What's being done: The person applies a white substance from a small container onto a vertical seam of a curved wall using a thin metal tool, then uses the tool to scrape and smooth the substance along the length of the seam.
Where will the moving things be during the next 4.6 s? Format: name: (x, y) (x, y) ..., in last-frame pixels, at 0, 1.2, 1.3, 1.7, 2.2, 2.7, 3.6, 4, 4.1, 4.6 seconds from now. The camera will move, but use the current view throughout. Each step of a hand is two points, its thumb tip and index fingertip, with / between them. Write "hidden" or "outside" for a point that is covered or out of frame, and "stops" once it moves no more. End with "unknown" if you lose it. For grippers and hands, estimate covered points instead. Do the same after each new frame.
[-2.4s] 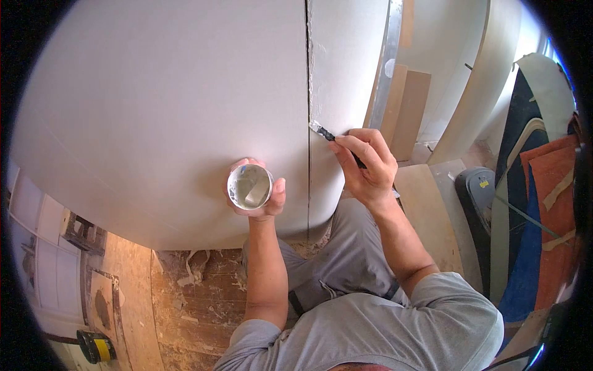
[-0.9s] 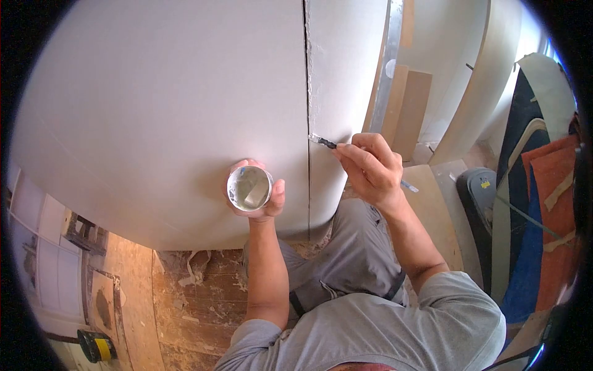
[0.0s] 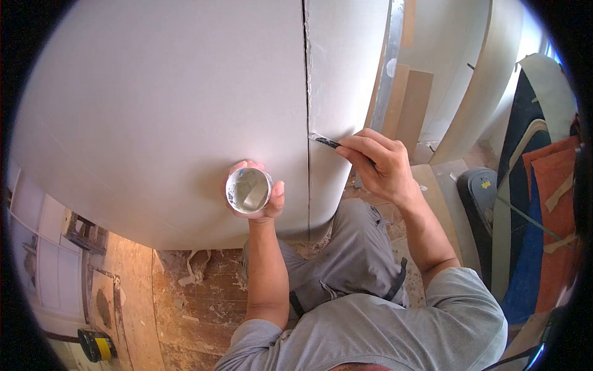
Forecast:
thin metal blade tool: (363, 158) (371, 145) (370, 150) (370, 150) (381, 143) (386, 140) (384, 139) (385, 125) (385, 121) (395, 118)
right hand: (342, 149)/(344, 142) (345, 138)/(349, 129) (345, 141)/(349, 133) (344, 141)/(348, 131) (353, 132)/(356, 123) (361, 131)/(363, 120) (361, 137)/(358, 132) (364, 125)/(359, 120) (366, 120)/(361, 115) (367, 116)/(367, 111)

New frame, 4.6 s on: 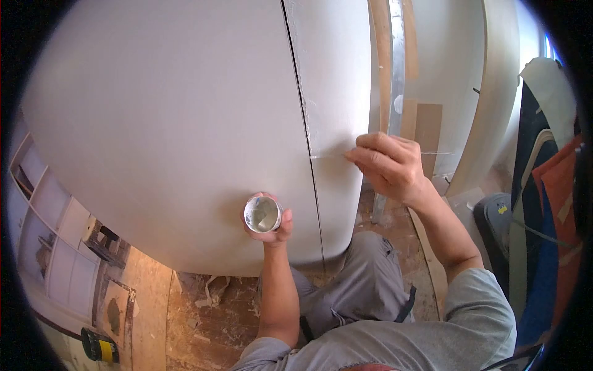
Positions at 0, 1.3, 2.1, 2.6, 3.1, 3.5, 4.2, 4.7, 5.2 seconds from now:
thin metal blade tool: (382, 154) (388, 127) (380, 97) (383, 107) (401, 111) (389, 99) (402, 60) (409, 38) outside
right hand: (359, 154)/(356, 150) (363, 125)/(361, 121) (359, 96)/(357, 91) (360, 106)/(357, 103) (371, 104)/(371, 101) (360, 96)/(359, 92) (359, 44)/(360, 43) (357, 29)/(359, 29) outside

